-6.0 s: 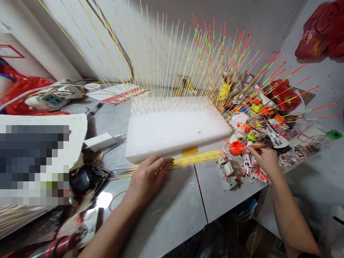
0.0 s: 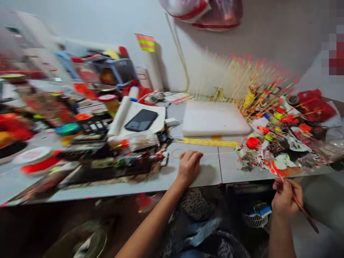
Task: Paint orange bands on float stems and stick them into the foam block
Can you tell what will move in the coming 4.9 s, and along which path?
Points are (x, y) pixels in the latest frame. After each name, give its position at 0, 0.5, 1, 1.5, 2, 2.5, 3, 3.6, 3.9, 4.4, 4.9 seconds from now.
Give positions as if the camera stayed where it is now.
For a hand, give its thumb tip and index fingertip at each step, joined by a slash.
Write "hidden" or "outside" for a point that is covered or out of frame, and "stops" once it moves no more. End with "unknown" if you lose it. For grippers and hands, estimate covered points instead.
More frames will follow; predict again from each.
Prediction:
orange paintbrush: (294, 196) (272, 187) (257, 180) (254, 178) (252, 178) (251, 178) (257, 179) (244, 177) (243, 177) (244, 180) (273, 148)
right hand: (287, 183)/(285, 182) (262, 175)/(265, 175) (251, 170)/(251, 169) (250, 168)/(249, 167) (248, 169)/(248, 168) (248, 168)/(248, 167) (252, 168)/(252, 167) (242, 170)/(240, 167) (241, 168)/(240, 166) (241, 172)/(239, 170) (263, 143)/(261, 145)

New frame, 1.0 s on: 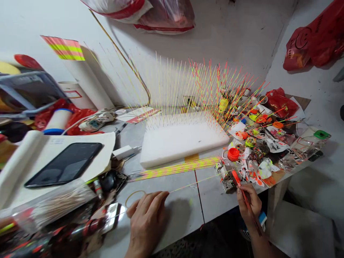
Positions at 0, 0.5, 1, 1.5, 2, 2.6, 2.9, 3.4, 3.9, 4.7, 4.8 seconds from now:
orange paintbrush: (248, 204) (244, 201) (243, 203) (242, 202) (248, 201) (232, 207) (232, 207) (234, 209) (257, 158) (249, 152) (250, 153)
right hand: (239, 191)/(239, 190) (238, 189)/(237, 189) (236, 191)/(236, 191) (236, 189)/(235, 189) (240, 189)/(240, 187) (229, 196)/(226, 194) (228, 195)/(225, 193) (229, 199)/(226, 198) (246, 156)/(245, 156) (237, 150)/(238, 154) (238, 150)/(239, 154)

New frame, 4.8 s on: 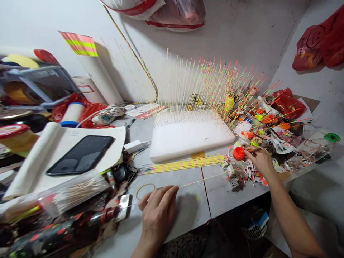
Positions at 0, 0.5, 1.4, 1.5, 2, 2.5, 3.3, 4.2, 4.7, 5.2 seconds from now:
orange paintbrush: (256, 152) (276, 195) (232, 209) (231, 210) (268, 167) (260, 150) (233, 211) (231, 208) (231, 208) (232, 214)
right hand: (244, 149)/(244, 153) (256, 181)/(253, 180) (227, 195)/(225, 195) (227, 195)/(225, 195) (255, 163)/(253, 162) (251, 144)/(254, 155) (228, 197)/(226, 197) (227, 194)/(224, 194) (227, 194)/(224, 193) (227, 199)/(224, 199)

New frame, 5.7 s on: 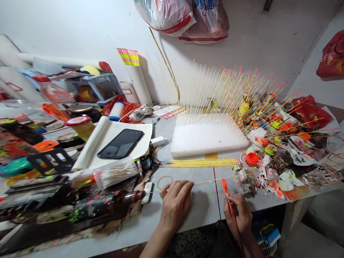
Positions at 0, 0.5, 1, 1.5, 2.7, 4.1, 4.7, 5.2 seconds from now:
orange paintbrush: (233, 215) (232, 213) (232, 215) (225, 217) (233, 215) (214, 222) (214, 228) (204, 229)
thin yellow-banded float stem: (204, 182) (204, 182) (204, 182) (203, 182) (204, 183) (202, 184) (201, 185) (193, 186)
left hand: (189, 186)/(194, 185) (188, 187)/(194, 185) (188, 186)/(194, 185) (188, 187)/(194, 186) (189, 186)/(194, 186) (188, 188)/(194, 187) (184, 189)/(190, 188) (171, 193)/(178, 191)
right hand: (229, 202)/(227, 201) (229, 200)/(226, 199) (229, 204)/(226, 204) (221, 206)/(218, 204) (229, 203)/(227, 201) (211, 206)/(208, 204) (211, 215)/(206, 214) (201, 213)/(198, 211)

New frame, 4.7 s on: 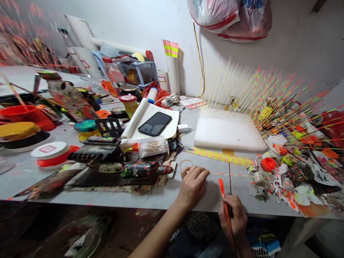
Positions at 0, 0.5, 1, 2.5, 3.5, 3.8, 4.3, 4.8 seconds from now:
orange paintbrush: (227, 215) (218, 213) (218, 211) (209, 213) (197, 209) (198, 209) (196, 216) (188, 210)
thin yellow-banded float stem: (219, 174) (212, 174) (212, 174) (211, 175) (207, 174) (207, 174) (206, 175) (202, 174)
left hand: (204, 174)/(209, 175) (193, 174)/(198, 174) (192, 175)/(199, 174) (191, 174)/(198, 174) (187, 174)/(193, 175) (185, 174)/(193, 175) (180, 175)/(188, 173) (177, 175)/(185, 172)
right hand: (225, 203)/(222, 201) (216, 199)/(214, 196) (216, 197)/(215, 193) (207, 201)/(205, 198) (198, 197)/(194, 193) (198, 197)/(195, 194) (196, 205)/(192, 202) (188, 199)/(184, 195)

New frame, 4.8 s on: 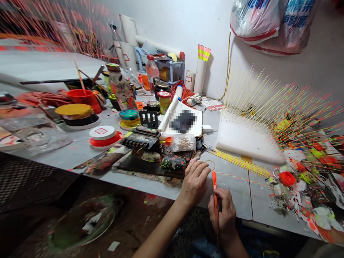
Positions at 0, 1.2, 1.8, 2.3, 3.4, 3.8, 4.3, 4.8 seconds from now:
orange paintbrush: (217, 207) (217, 211) (259, 231) (295, 223) (293, 221) stops
thin yellow-banded float stem: (228, 176) (229, 175) (323, 104) (277, 105) (271, 115) stops
left hand: (205, 173)/(212, 171) (204, 172)/(211, 170) (237, 160)/(237, 160) (267, 146)/(267, 147) (264, 146)/(264, 146) (266, 146)/(263, 145) (264, 144)/(265, 145) (266, 144)/(267, 145)
right hand: (216, 197)/(213, 193) (216, 204)/(213, 200) (258, 228)/(258, 232) (290, 219)/(291, 219) (288, 214)/(290, 216) (287, 213)/(289, 212) stops

